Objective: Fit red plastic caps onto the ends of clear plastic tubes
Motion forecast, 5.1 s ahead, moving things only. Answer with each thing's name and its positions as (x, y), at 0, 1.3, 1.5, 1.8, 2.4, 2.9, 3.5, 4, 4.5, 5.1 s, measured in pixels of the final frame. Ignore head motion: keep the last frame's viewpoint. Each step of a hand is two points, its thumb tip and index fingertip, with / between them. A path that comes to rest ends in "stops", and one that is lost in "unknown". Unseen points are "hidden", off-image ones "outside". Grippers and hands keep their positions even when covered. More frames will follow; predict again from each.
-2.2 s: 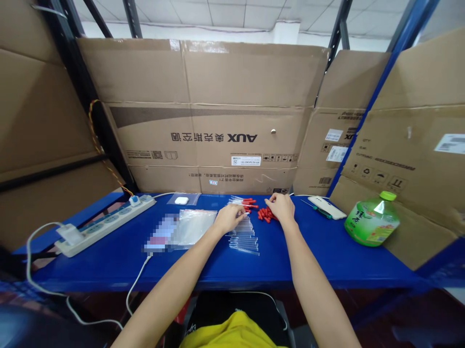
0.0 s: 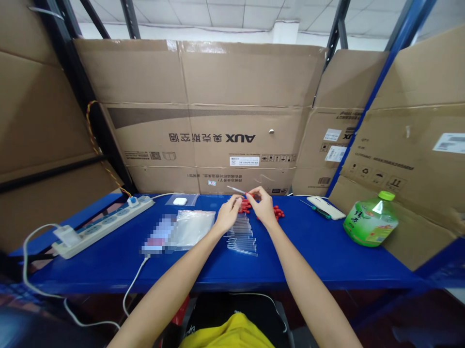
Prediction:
clear plastic tube: (237, 190) (225, 177) (246, 196) (239, 196) (259, 200) (257, 198) (250, 195) (253, 196) (255, 198) (259, 200)
red plastic cap: (249, 195) (212, 184) (218, 187) (227, 192) (245, 202) (247, 202) hidden hidden hidden (244, 202)
left hand: (241, 199)/(244, 201) (219, 183)/(218, 196) (236, 192)/(229, 204) (236, 195)/(231, 206) (249, 207)/(238, 217) (250, 205)/(239, 216) (237, 198)/(232, 210) (235, 200)/(235, 203) (241, 206)/(243, 210) (248, 212)/(241, 223)
right hand: (248, 194)/(249, 195) (275, 189)/(270, 201) (257, 194)/(255, 192) (243, 200)/(240, 196) (250, 200)/(249, 208) (256, 194)/(251, 205) (267, 191)/(260, 193) (240, 205)/(231, 192) (236, 208)/(230, 193) (244, 204)/(245, 206)

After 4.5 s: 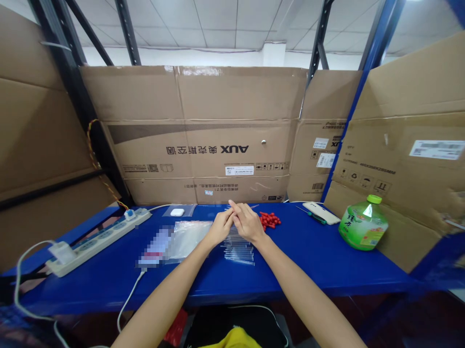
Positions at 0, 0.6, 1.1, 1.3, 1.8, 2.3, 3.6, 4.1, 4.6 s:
clear plastic tube: (251, 207) (255, 208) (239, 206) (237, 207) (235, 212) (235, 210) (235, 208) (234, 208) (239, 209)
red plastic cap: hidden (240, 211) hidden hidden hidden hidden (228, 206) (228, 204) hidden
left hand: (237, 215)/(240, 219) (244, 220)/(238, 232) (234, 209)/(231, 220) (230, 205)/(225, 218) (230, 206)/(223, 220) (229, 204)/(223, 219) (227, 196)/(222, 213) (226, 195)/(221, 212) (235, 205)/(232, 215)
right hand: (233, 217)/(227, 202) (241, 213)/(241, 215) (244, 208)/(240, 201) (238, 213)/(241, 215) (236, 215)/(239, 217) (237, 214)/(241, 217) (236, 212)/(240, 217) (235, 212)/(240, 217) (239, 212)/(243, 215)

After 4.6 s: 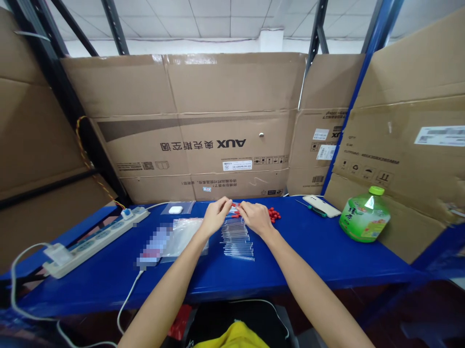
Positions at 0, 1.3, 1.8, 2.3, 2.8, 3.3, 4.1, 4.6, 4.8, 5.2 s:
left hand: (231, 202)/(229, 212) (230, 215)/(232, 220) (231, 215)/(233, 216) (231, 213)/(234, 217) (230, 217)/(232, 222) (231, 215)/(233, 218) (233, 214)/(234, 219) (231, 205)/(230, 217) (230, 201)/(227, 212) (227, 198)/(223, 211)
right hand: (237, 209)/(241, 211) (236, 216)/(237, 216) (235, 214)/(237, 213) (236, 214)/(239, 215) (234, 218)/(235, 217) (237, 216)/(235, 215) (237, 214)/(240, 216) (237, 210)/(238, 211) stops

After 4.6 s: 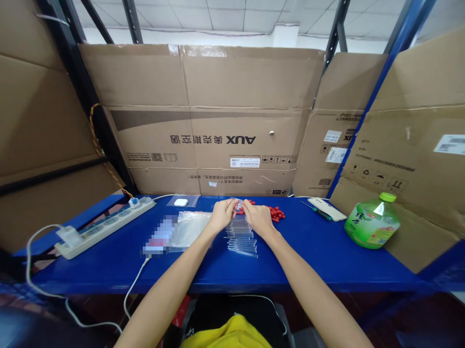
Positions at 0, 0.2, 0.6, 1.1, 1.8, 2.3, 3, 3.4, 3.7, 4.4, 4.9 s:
clear plastic tube: (239, 204) (239, 204) (235, 201) (248, 195) (240, 188) (240, 195) (237, 208) hidden hidden hidden hidden
left hand: (238, 201)/(236, 213) (237, 197)/(234, 208) (234, 194)/(229, 206) (216, 181)/(214, 192) (232, 181)/(233, 180) (240, 190)/(238, 193) (231, 188)/(227, 192) (233, 194)/(229, 190) (233, 192)/(233, 192) (244, 200)/(241, 204) (238, 214)/(238, 212)
right hand: (243, 206)/(244, 208) (242, 207)/(242, 208) (240, 207)/(240, 207) (253, 199)/(255, 201) (243, 193)/(242, 189) (242, 196)/(243, 197) (243, 209)/(242, 208) (243, 209)/(242, 209) (241, 217)/(240, 216) (246, 203)/(247, 201) (265, 196)/(266, 197)

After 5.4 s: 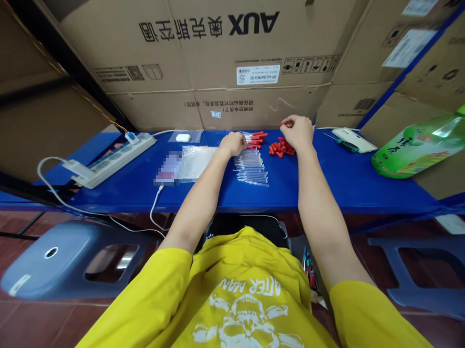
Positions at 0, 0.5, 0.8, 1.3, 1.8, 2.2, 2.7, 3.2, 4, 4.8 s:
clear plastic tube: hidden (247, 134) (247, 127) (243, 125) (268, 118) (270, 118) (270, 122) (271, 128) (275, 124) (276, 118)
red plastic cap: hidden (248, 124) (242, 117) (236, 119) (256, 126) (258, 127) (261, 129) (265, 131) (265, 129) hidden
left hand: (245, 149)/(246, 148) (249, 133)/(250, 119) (252, 122)/(249, 116) (246, 114)/(244, 119) (256, 127)/(260, 127) unknown
right hand: (283, 127)/(282, 124) (280, 135)/(282, 135) (279, 136)/(282, 137) (277, 134)/(279, 137) (270, 113)/(266, 126) (264, 116)/(261, 131) (266, 118)/(262, 133) unknown

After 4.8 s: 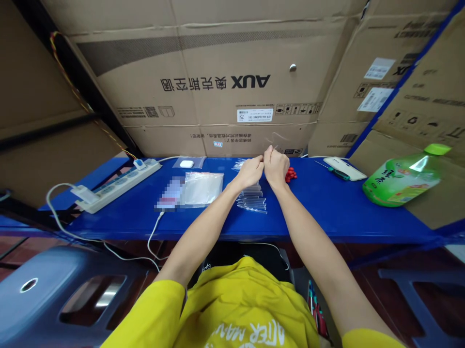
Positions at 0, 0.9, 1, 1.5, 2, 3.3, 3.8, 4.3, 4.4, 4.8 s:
clear plastic tube: (272, 150) (267, 151) (265, 150) (260, 148) (262, 150) (279, 138) (243, 166) hidden hidden hidden
left hand: (262, 163)/(266, 168) (255, 159)/(259, 160) (254, 158)/(259, 159) (249, 157)/(253, 163) (250, 159)/(253, 162) (260, 150)/(260, 159) (234, 146)/(234, 151) (234, 150)/(234, 152) (235, 151)/(235, 153) (248, 155)/(244, 161)
right hand: (267, 147)/(262, 159) (259, 148)/(257, 162) (258, 148)/(257, 162) (251, 147)/(257, 160) (254, 147)/(257, 162) (293, 131)/(284, 144) (246, 171)/(247, 171) (247, 183)/(246, 183) (248, 183)/(246, 183) (247, 166)/(250, 159)

